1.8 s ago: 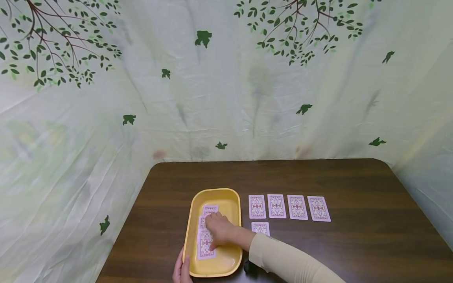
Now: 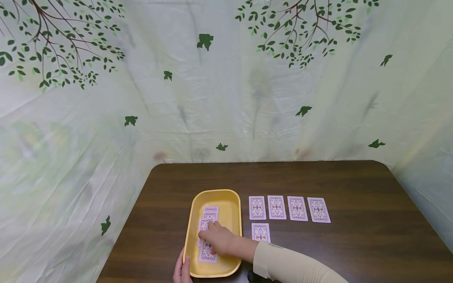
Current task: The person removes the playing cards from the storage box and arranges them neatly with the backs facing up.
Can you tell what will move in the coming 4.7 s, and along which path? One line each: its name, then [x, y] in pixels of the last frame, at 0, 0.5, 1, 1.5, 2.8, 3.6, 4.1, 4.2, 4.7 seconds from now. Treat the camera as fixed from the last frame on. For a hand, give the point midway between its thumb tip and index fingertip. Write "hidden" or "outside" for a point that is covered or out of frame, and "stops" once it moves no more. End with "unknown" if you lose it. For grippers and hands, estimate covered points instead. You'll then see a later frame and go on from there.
pink-backed playing card: [207, 248] [206, 246] [212, 228] [257, 209] [285, 242] [282, 239] stops
right hand: [199, 247] [196, 249] [202, 230] [244, 212] [274, 247] [271, 244] stops

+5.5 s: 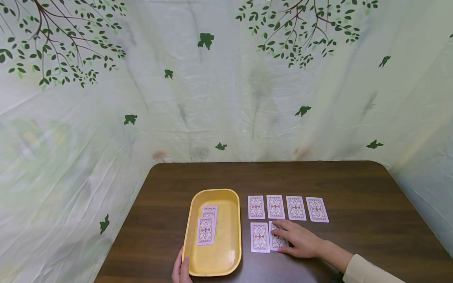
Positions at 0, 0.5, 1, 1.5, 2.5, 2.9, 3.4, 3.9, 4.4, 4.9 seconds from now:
right hand: [268, 241] [264, 222] [231, 205] [206, 220] [199, 241] [198, 236] [198, 235] [195, 236] stops

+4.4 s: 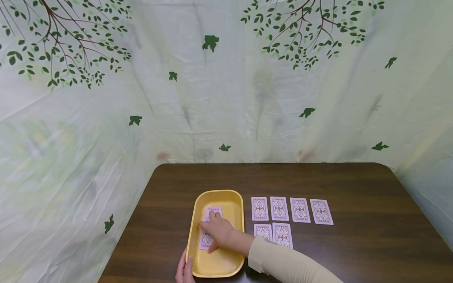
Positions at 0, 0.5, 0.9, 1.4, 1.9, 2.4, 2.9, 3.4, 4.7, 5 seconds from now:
pink-backed playing card: [208, 236] [208, 237] [210, 237] [210, 229] [233, 218] [276, 226] [297, 237] [309, 245] [306, 240] [306, 240]
right hand: [198, 239] [196, 239] [198, 238] [197, 231] [220, 219] [261, 228] [284, 238] [295, 247] [294, 243] [294, 242]

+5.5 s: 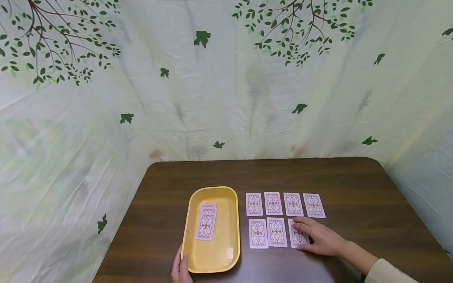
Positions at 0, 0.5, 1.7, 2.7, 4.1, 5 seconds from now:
pink-backed playing card: [205, 227] [205, 227] [205, 227] [202, 226] [201, 226] [254, 204]
right hand: [287, 236] [282, 222] [193, 224] [191, 227] [191, 232] [240, 207]

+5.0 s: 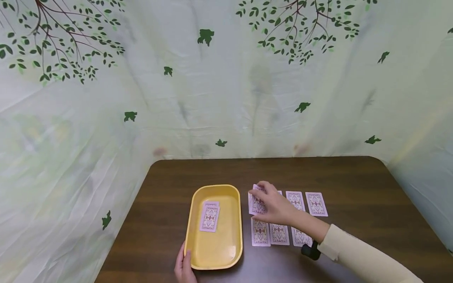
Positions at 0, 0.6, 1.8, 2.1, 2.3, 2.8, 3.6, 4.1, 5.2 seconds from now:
pink-backed playing card: [257, 202] [302, 215] [326, 239] [324, 237] stops
right hand: [243, 204] [288, 216] [312, 241] [310, 238] [310, 236] [311, 235] [312, 236] [312, 235] [299, 208]

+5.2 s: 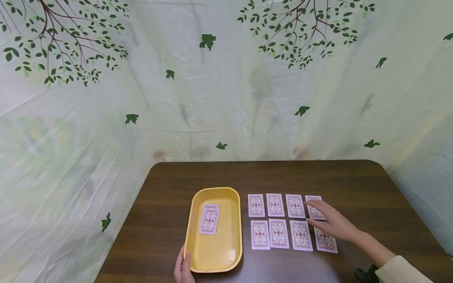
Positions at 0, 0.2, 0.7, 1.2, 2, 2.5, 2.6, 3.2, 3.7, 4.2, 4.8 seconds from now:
pink-backed playing card: [209, 222] [209, 222] [209, 222] [209, 222] [205, 221] [205, 222] [205, 222] [206, 221] [205, 222] [205, 221] [227, 203]
right hand: [298, 211] [281, 198] [229, 201] [200, 222] [199, 228] [198, 224] [198, 224] [197, 224] [195, 225] [193, 224] [216, 207]

